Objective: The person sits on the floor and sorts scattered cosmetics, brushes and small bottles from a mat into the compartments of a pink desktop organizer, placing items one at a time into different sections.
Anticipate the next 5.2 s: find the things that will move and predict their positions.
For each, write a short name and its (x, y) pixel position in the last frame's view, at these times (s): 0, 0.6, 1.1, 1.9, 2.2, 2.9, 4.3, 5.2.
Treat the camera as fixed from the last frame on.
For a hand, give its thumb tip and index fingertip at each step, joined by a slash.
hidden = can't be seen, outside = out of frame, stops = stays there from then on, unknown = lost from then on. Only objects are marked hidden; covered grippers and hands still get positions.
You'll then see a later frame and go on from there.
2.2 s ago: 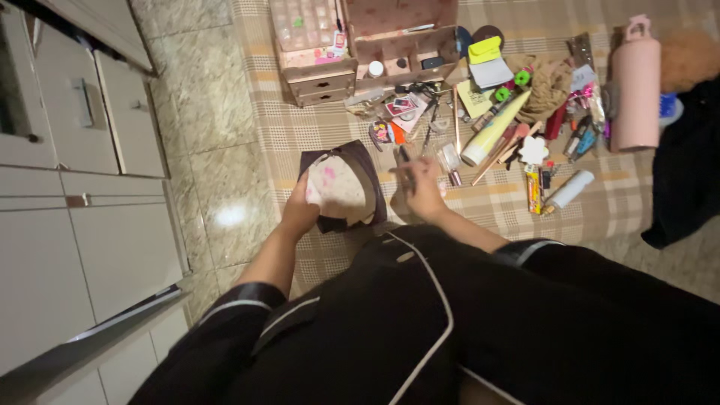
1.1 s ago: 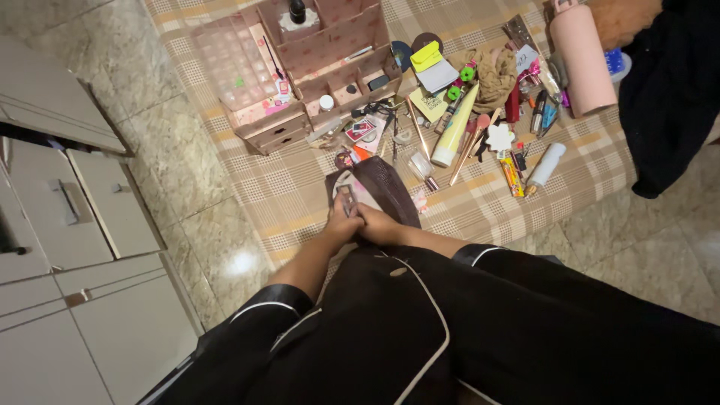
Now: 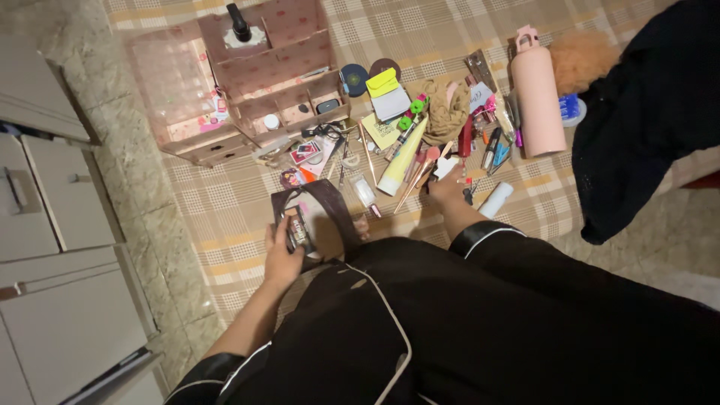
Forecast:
small eyeshadow palette: (297, 230) (287, 227) (285, 219) stops
dark brown makeup pouch: (315, 222) (302, 222) (303, 217) (306, 209) (308, 213) (306, 218) (311, 209) (315, 213)
white flower-shaped case: (447, 166) (436, 163) (400, 141) (295, 238) (310, 219) stops
pale blue bottle: (495, 200) (495, 200) (495, 200) (495, 200) (495, 200) (486, 193) (342, 99) (320, 78)
left hand: (301, 248)/(284, 215) (288, 249)/(265, 220) (289, 231)/(263, 205) (289, 238)/(276, 210) (288, 240)/(274, 213) (288, 242)/(275, 213) (292, 228)/(280, 201) (297, 233)/(285, 209)
right hand: (427, 180)/(461, 159) (420, 165)/(443, 152) (394, 151)/(395, 128) (309, 239)/(290, 222) (310, 217)/(294, 216) (455, 196)/(459, 194) (365, 110)/(360, 97) (321, 72)/(316, 58)

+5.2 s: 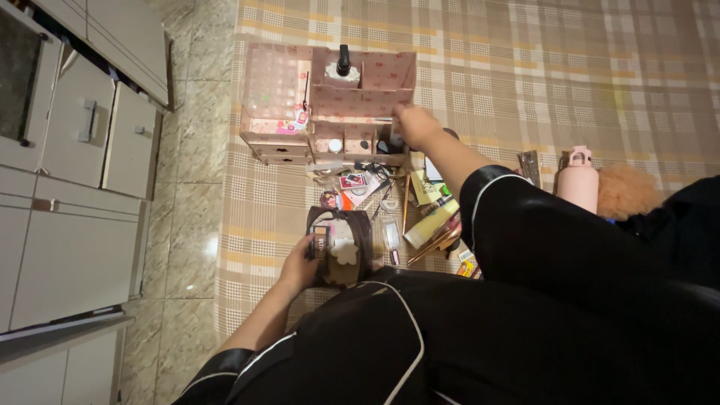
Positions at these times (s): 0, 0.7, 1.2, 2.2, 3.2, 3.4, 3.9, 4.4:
pale yellow tube: (432, 223) (432, 223) (438, 222) (404, 178) (392, 102) stops
left hand: (317, 258)/(315, 232) (314, 258)/(311, 230) (312, 256)/(307, 230) (375, 211)/(360, 183) (290, 230)/(269, 210) (293, 230)/(272, 210) (301, 228)/(282, 207) (299, 230)/(284, 209)
right hand: (396, 128)/(396, 115) (427, 228)/(423, 216) (441, 231)/(427, 209) (423, 157)/(426, 134) (392, 98)/(402, 80) (391, 105)/(403, 86) (455, 175)/(462, 163) (452, 206)/(472, 199)

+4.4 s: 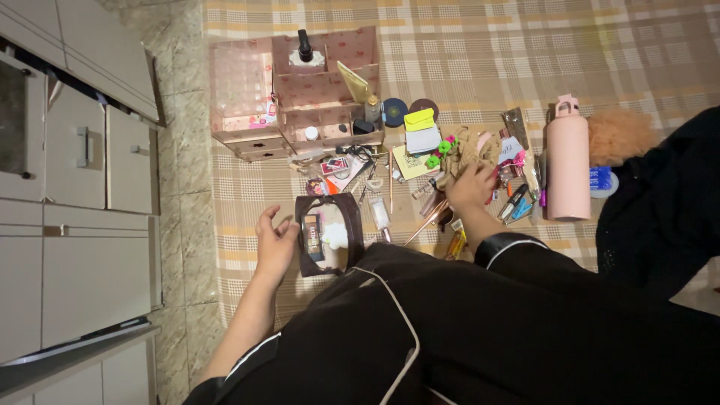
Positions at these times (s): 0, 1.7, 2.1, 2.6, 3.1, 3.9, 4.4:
crumpled beige cloth: (474, 155) outside outside stops
orange cosmetic pencil: hidden hidden hidden hidden (482, 163) (476, 144) (384, 148)
small white card: (511, 149) hidden hidden hidden (492, 136) (457, 118) (457, 118)
left hand: (294, 225)/(277, 206) (347, 214)/(351, 208) (332, 224)/(335, 219) (312, 229)/(315, 225) (316, 222)/(320, 218) (327, 216)/(331, 212) (358, 151)/(343, 133)
right hand: (447, 180)/(467, 170) outside (487, 182)/(520, 159) (480, 183)/(501, 169) (462, 170)/(461, 177) (476, 161)/(472, 158) (410, 165)/(396, 167)

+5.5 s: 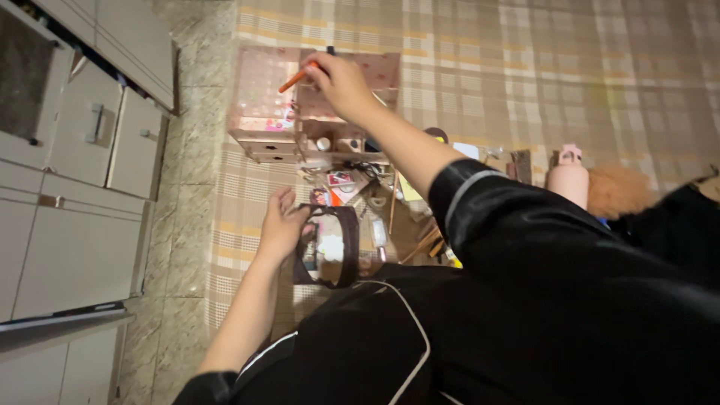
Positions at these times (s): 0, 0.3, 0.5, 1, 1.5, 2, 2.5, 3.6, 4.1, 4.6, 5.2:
orange cosmetic pencil: (297, 78) (264, 76) (259, 79) (246, 81) (247, 134) stops
dark red lip gloss tube: (480, 221) (480, 221) (480, 221) (480, 221) (480, 221) (480, 221) (476, 227) (435, 180) (303, 177) (233, 93) (253, 110)
pink desktop organizer: (314, 106) (314, 106) (314, 106) (314, 106) (314, 106) (315, 107) (313, 110) (312, 140) stops
left hand: (307, 209)/(289, 187) (272, 233)/(253, 215) (265, 235)/(245, 218) (263, 235)/(243, 221) (293, 178)/(282, 152) (299, 154)/(288, 134) (292, 156)/(289, 148) (314, 180)/(293, 157) (301, 177)/(300, 151) (231, 98)/(219, 79) (251, 110)/(242, 93)
right hand: (309, 69)/(307, 67) (275, 69)/(276, 68) (270, 75)/(273, 75) (268, 91)/(265, 68) (391, 198)/(392, 193) (454, 250)/(474, 239) (470, 244)/(496, 240) (435, 202)/(444, 186) (329, 201)/(326, 172) (379, 215)/(375, 192) (393, 215)/(393, 196)

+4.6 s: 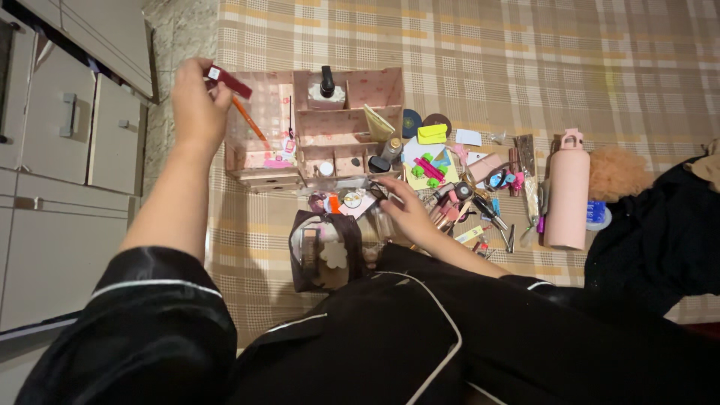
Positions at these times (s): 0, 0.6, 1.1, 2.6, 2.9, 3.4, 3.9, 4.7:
orange cosmetic pencil: (249, 119) (249, 119) (249, 119) (249, 119) (249, 119) (251, 141) stops
dark red lip gloss tube: (229, 81) (251, 99) (258, 102) (264, 104) (267, 112) (269, 111) (274, 120) hidden
left hand: (222, 85)/(208, 64) (244, 97)/(233, 79) (250, 104)/(250, 87) (277, 161)/(220, 122) (281, 161)/(230, 121) (282, 152)/(246, 122) stops
right hand: (382, 204)/(377, 181) (395, 203)/(394, 184) (399, 206)/(397, 186) (265, 104)/(262, 81) (267, 111)/(263, 89) (269, 111)/(275, 86) (276, 132)/(282, 116) (274, 118)/(267, 116)

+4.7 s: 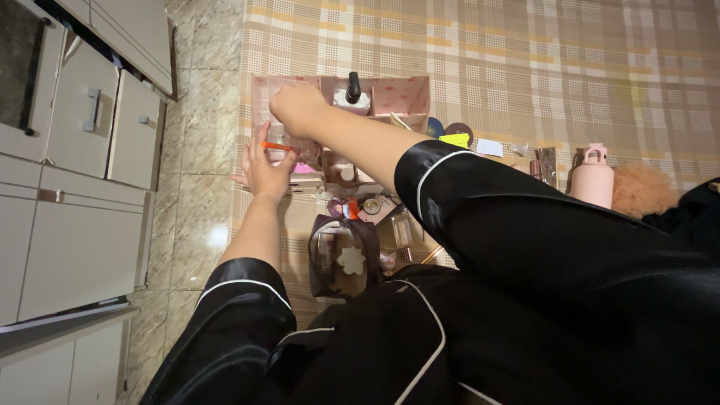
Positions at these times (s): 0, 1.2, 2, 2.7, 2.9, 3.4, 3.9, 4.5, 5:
dark red lip gloss tube: hidden (302, 123) (305, 139) stops
round navy compact: (435, 127) (435, 127) (435, 127) (435, 127) (435, 127) (425, 134) (424, 134) (440, 136) (429, 147)
round brown compact: (458, 132) (458, 132) (458, 132) (458, 132) (458, 132) hidden hidden (451, 155) (415, 179)
neon yellow sticky notes: (454, 141) (454, 141) (454, 141) (454, 141) (454, 141) (439, 144) (425, 146) (455, 148) (433, 181)
left hand: (299, 155)/(268, 123) (300, 152)/(266, 123) (290, 148)/(282, 130) (300, 236)/(264, 215) (302, 253)/(269, 232) (309, 280)/(276, 261) (308, 277)/(273, 259) (326, 244)/(307, 220) (423, 184)/(407, 164)
right hand: (295, 120)/(289, 118) (305, 134)/(301, 121) (389, 127)/(385, 106) (430, 187)/(440, 164) (439, 154)/(447, 136) (409, 143)/(422, 122) (402, 144)/(416, 132) (433, 132)/(432, 135) (423, 148)/(414, 149)

